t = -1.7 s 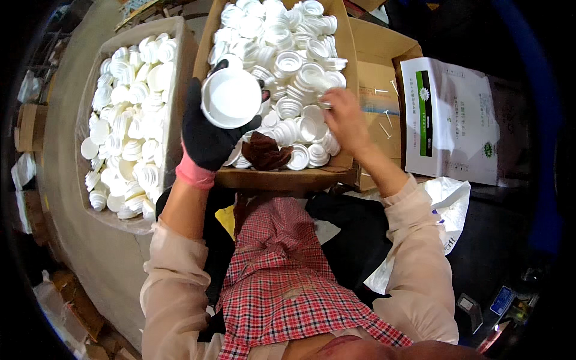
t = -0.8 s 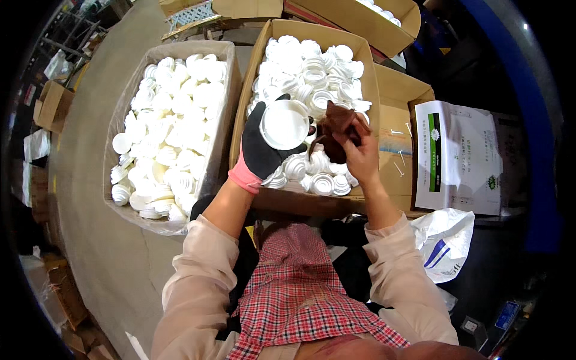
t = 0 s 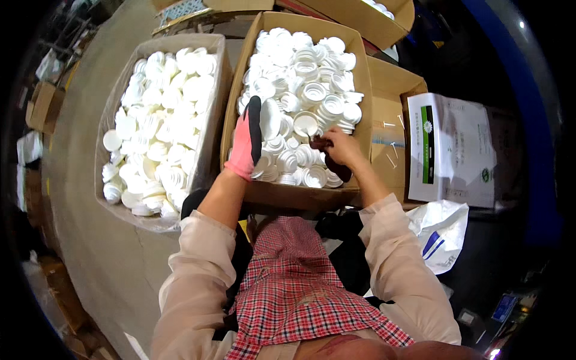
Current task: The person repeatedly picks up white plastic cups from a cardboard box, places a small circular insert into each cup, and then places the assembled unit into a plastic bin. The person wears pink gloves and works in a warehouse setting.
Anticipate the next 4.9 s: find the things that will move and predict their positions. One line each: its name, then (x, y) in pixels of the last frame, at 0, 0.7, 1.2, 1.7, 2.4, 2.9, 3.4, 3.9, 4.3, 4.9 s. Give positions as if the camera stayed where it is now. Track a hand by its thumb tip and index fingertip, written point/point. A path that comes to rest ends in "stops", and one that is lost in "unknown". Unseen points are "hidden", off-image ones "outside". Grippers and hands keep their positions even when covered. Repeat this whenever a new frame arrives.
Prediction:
white plastic cup: (269, 119) (275, 120) (284, 130) (290, 129) (267, 111) (287, 128) (296, 125) (296, 130) (295, 130) (319, 137)
brown cloth: (329, 155) (289, 162) (285, 158) (309, 138) (305, 175) stops
white ribbed circular insert: (332, 106) (332, 106) (332, 106) (332, 106) (325, 121) (321, 129) (317, 128) (312, 129) (309, 129) (326, 131)
left hand: (258, 111)/(265, 101) (284, 141)/(275, 104) (278, 129)/(290, 122) (289, 133)/(289, 112) (248, 97)/(282, 95) (302, 139)/(286, 106) (308, 149)/(303, 111) (301, 132)/(303, 110) (307, 147)/(301, 109) (320, 151)/(312, 126)
right hand: (326, 148)/(319, 138) (299, 157)/(285, 134) (291, 167)/(289, 158) (312, 142)/(310, 126) (331, 133)/(328, 131) (330, 127)/(329, 106) (314, 153)/(321, 114) (308, 152)/(319, 113) (306, 152)/(317, 113) (349, 112)/(330, 122)

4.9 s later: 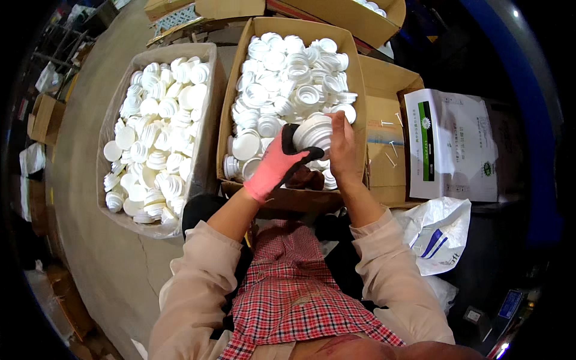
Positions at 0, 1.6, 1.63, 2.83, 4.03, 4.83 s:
white plastic cup: (311, 139) (292, 146) (291, 144) hidden hidden hidden
white ribbed circular insert: (316, 133) (294, 145) (293, 142) hidden hidden hidden
white plastic cup: (246, 146) (246, 146) (246, 146) (246, 146) (259, 124) (287, 129)
left hand: (313, 153)/(304, 129) (284, 146)/(294, 129) (285, 148)/(295, 130) (218, 109)/(221, 100) (272, 140)/(255, 105) (300, 141)/(293, 108)
right hand: (340, 113)/(322, 124) (293, 176)/(301, 122) (293, 175)/(301, 120) (253, 146)/(263, 139) (297, 124)/(302, 121) (301, 155)/(305, 114)

